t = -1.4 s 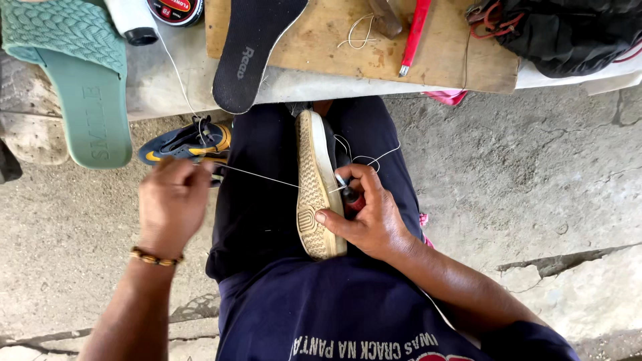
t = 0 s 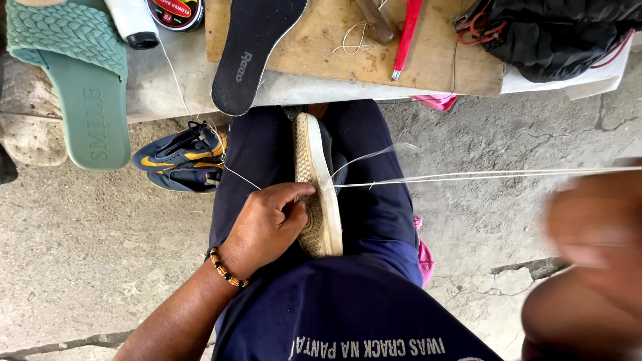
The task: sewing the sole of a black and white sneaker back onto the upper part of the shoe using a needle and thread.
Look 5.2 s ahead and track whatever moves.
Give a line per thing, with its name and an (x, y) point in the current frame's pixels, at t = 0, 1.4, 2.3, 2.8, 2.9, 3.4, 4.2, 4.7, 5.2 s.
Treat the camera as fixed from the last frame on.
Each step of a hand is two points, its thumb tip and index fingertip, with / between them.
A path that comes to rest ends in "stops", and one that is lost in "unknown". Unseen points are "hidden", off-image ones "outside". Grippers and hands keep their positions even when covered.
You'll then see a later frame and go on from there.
dark-handled stitching awl: hidden hidden (347, 199) (348, 202) (345, 202) (350, 195) (349, 190) (346, 191) (359, 190)
white sewing thread: (401, 180) (338, 192) (354, 165) (351, 167) (349, 167) (310, 181) (352, 164) (258, 182) (264, 180)
left hand: (300, 202)/(315, 190) (316, 203)/(287, 196) (323, 210)/(312, 173) (326, 216)/(316, 179) (328, 217)/(316, 182) (329, 214)/(321, 184) (293, 210)/(279, 179) (312, 197)/(315, 189) (317, 207)/(321, 189)
right hand: (594, 220)/(603, 191) (344, 198)/(359, 207) (353, 206)/(334, 189) (355, 202)/(339, 196) (352, 202)/(341, 202) (350, 208)/(345, 201) (350, 198)/(347, 187) (341, 198)/(351, 194) (341, 203)/(360, 193)

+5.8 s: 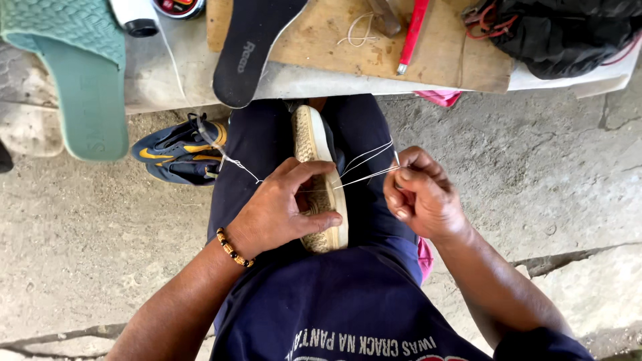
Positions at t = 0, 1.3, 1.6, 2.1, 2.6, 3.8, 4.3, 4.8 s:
black and white sneaker with tan sole: (321, 178) (320, 179) (320, 179) (326, 229) (326, 229) (320, 181) stops
dark-handled stitching awl: (398, 178) (350, 185) (405, 191) (375, 184) hidden (348, 193) (403, 203) (356, 199)
white sewing thread: (361, 178) (344, 183) (361, 184) (321, 164) (398, 146) (285, 190) (359, 179) (341, 159)
left hand: (341, 221)/(334, 167) (308, 205)/(320, 177) (320, 193)/(323, 168) (394, 165)/(402, 145) (389, 169)/(388, 173) (251, 186)/(232, 210) (316, 218)/(295, 160) (328, 211)/(307, 149)
right hand: (398, 174)/(395, 170) (357, 186)/(349, 179) (397, 208)/(374, 207) (352, 185)/(362, 205) (476, 141)/(475, 102) (322, 206)/(348, 198) (406, 201)/(409, 193) (356, 205)/(339, 187)

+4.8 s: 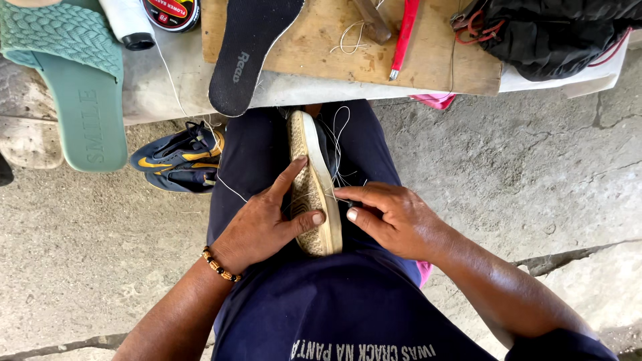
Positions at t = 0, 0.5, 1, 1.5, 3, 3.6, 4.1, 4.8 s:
dark-handled stitching awl: (352, 204) (358, 206) (354, 204) hidden (345, 195) (343, 197) (341, 194) (353, 193)
white sewing thread: (338, 165) (338, 165) (338, 165) (338, 165) (304, 199) (306, 195) (310, 210) (256, 183)
left hand: (325, 216)/(304, 155) (323, 211)/(307, 156) (324, 207)/(308, 151) (325, 212)/(307, 157) (289, 205)/(289, 201) (301, 198)/(305, 190) (295, 216)/(306, 218) (312, 211)/(317, 193)
right hand: (352, 209)/(335, 192) (361, 210)/(339, 192) (356, 208)/(336, 194) (348, 203)/(344, 206) (343, 203)/(344, 188) (338, 203)/(347, 196) (337, 202)/(347, 196) (335, 206)/(360, 195)

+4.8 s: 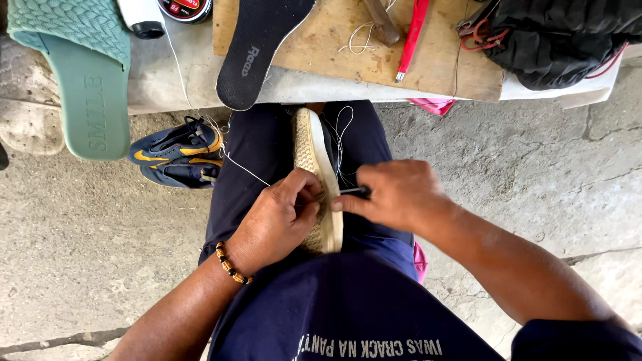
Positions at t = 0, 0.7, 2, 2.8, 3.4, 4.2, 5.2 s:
dark-handled stitching awl: (355, 191) (404, 187) (347, 184) (394, 195) (378, 185) (356, 171) hidden
white sewing thread: (258, 178) (362, 188) (333, 187) (358, 190) (401, 159) (346, 167) (338, 187)
left hand: (313, 208)/(319, 189) (339, 226)/(328, 166) (313, 202)/(317, 181) (315, 200)/(317, 180) (389, 168)/(386, 171) (292, 206)/(289, 205) (305, 206)/(305, 195)
right hand: (337, 203)/(362, 194) (398, 194)/(396, 193) (353, 189)/(346, 180) (384, 208)/(366, 209) (384, 194)/(383, 177) (378, 179)/(365, 163) (348, 191)/(344, 189)

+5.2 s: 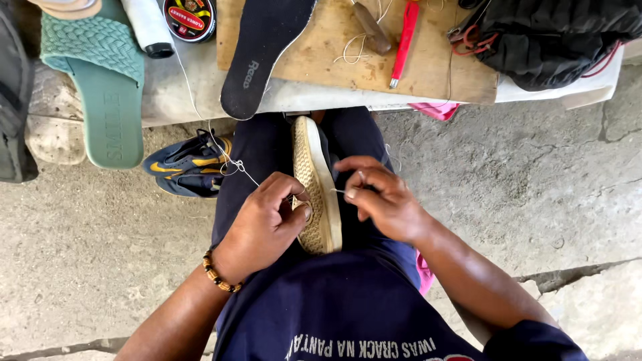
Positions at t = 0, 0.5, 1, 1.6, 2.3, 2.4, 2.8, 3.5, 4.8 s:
dark-handled stitching awl: hidden hidden hidden (354, 211) (350, 208) (349, 208) (347, 207) (342, 205) (349, 202)
white sewing thread: (336, 191) (329, 195) (307, 200) (354, 175) (354, 175) (354, 175) (354, 175) (354, 175) (320, 204)
left hand: (304, 210)/(304, 199) (311, 213)/(303, 196) (279, 204)/(259, 210) (319, 217)/(299, 164) (325, 210)/(309, 162) (325, 212)/(308, 164) (326, 218)/(311, 168) (325, 214)/(311, 165) (318, 221)/(322, 198)
right hand: (345, 195)/(341, 192) (319, 205)/(347, 195) (325, 208)/(349, 202) (363, 215)/(341, 200) (355, 213)/(335, 198) (355, 213)/(336, 200) (351, 210)/(337, 204) (338, 209)/(342, 204) (340, 211)/(354, 203)

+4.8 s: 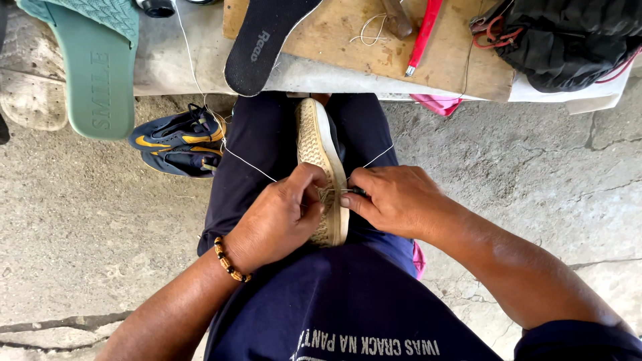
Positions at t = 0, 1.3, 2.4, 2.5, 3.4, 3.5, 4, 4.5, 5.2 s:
dark-handled stitching awl: (354, 191) (355, 195) (364, 188) (362, 188) (363, 195) (363, 194) (414, 186) (555, 241) (466, 184)
white sewing thread: (325, 191) (305, 178) (354, 186) (351, 187) (348, 187) (346, 186) (370, 182) (426, 195) (379, 171)
left hand: (321, 209)/(328, 185) (274, 173)/(257, 191) (308, 192)/(308, 167) (313, 195)/(313, 170) (324, 193)/(327, 178) (322, 192)/(327, 178) (308, 190)/(324, 175) (364, 186)/(359, 186) (354, 162)/(359, 136)
right hand: (346, 199)/(359, 192) (321, 210)/(346, 188) (370, 193)/(363, 181) (367, 193)/(361, 183) (360, 200)/(350, 190) (362, 200)/(354, 189) (410, 202)/(388, 201) (576, 239)/(536, 224) (418, 197)/(411, 190)

